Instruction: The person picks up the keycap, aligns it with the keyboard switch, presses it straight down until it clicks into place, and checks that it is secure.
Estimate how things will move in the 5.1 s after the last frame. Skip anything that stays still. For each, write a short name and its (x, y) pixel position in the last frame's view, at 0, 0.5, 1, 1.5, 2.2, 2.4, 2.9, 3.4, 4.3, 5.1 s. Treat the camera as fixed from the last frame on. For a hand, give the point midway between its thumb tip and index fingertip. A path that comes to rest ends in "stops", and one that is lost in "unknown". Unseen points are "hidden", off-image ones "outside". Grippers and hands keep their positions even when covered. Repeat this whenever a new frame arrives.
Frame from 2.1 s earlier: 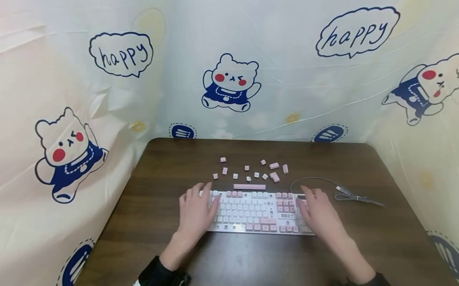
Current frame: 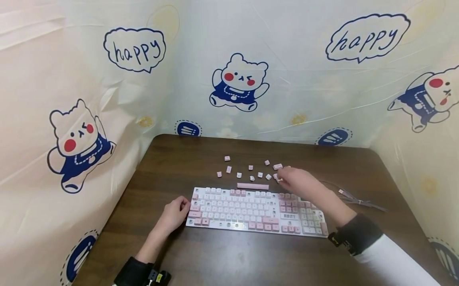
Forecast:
long pink spacebar keycap: (253, 186) (253, 186) (252, 186) (252, 185) (255, 184) (256, 187) (252, 195) (246, 201) (233, 208) (226, 211)
left hand: (183, 206) (183, 207) (182, 207) (183, 206) (183, 207) (183, 207) (182, 207) (182, 208) (210, 209) (208, 213)
right hand: (272, 183) (253, 188) (250, 187) (249, 187) (254, 187) (256, 190) (253, 197) (246, 204) (235, 211) (233, 214)

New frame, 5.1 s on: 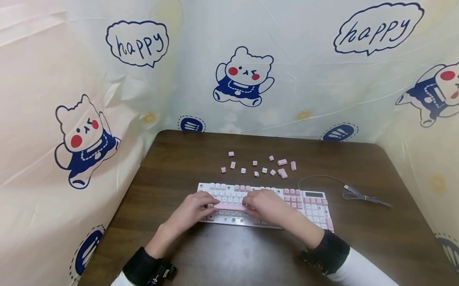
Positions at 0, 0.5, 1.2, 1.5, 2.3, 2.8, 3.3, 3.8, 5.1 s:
long pink spacebar keycap: (231, 207) (232, 212) (232, 218) stops
left hand: (213, 209) (212, 214) (212, 220) stops
right hand: (238, 209) (241, 214) (240, 221) (240, 219) stops

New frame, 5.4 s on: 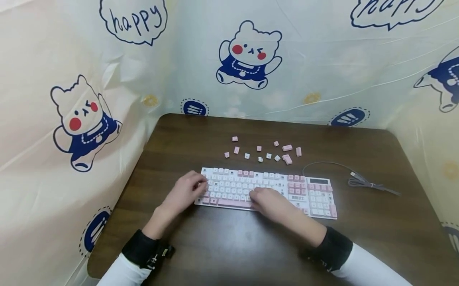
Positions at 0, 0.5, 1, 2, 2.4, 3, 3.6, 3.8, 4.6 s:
pink L-shaped Enter keycap: (288, 159) (288, 159) (288, 159) (288, 159) (288, 159) (287, 159) (288, 162) (289, 165) (288, 185)
right hand: (244, 205) (255, 201) (272, 196) (284, 160) (279, 160) (279, 161) (280, 164) (281, 166) (278, 186)

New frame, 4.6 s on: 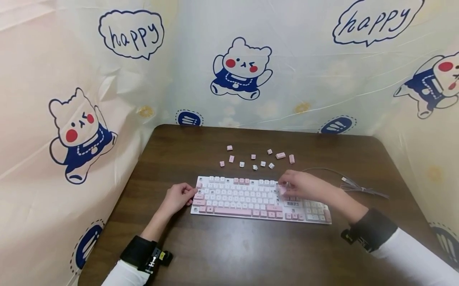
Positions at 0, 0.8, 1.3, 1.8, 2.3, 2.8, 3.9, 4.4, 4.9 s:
pink L-shaped Enter keycap: (283, 190) (279, 197) stops
right hand: (274, 191) (271, 200) stops

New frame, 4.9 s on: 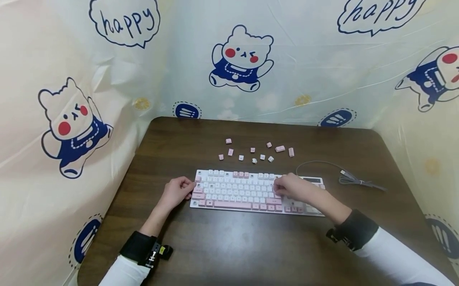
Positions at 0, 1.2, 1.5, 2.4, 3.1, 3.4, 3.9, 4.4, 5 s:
oblong pink keycap: (291, 152) (291, 152) (291, 152) (291, 152) (291, 152) (291, 152) (293, 152) (295, 154) (304, 161)
right hand: (269, 195) (269, 198) (269, 198) (292, 176) (289, 153) (284, 151) (284, 152) (286, 154) (296, 163)

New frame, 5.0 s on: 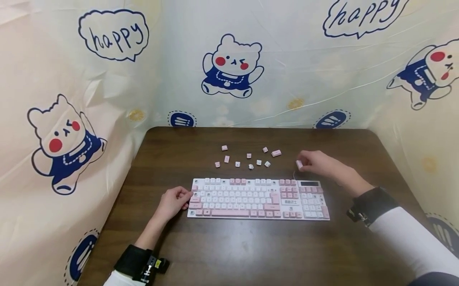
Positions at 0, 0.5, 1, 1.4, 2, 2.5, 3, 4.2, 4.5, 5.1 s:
oblong pink keycap: (299, 164) (309, 180) (316, 191) (320, 197) stops
right hand: (292, 166) (300, 182) (308, 192) (313, 198) (315, 199) (315, 196) stops

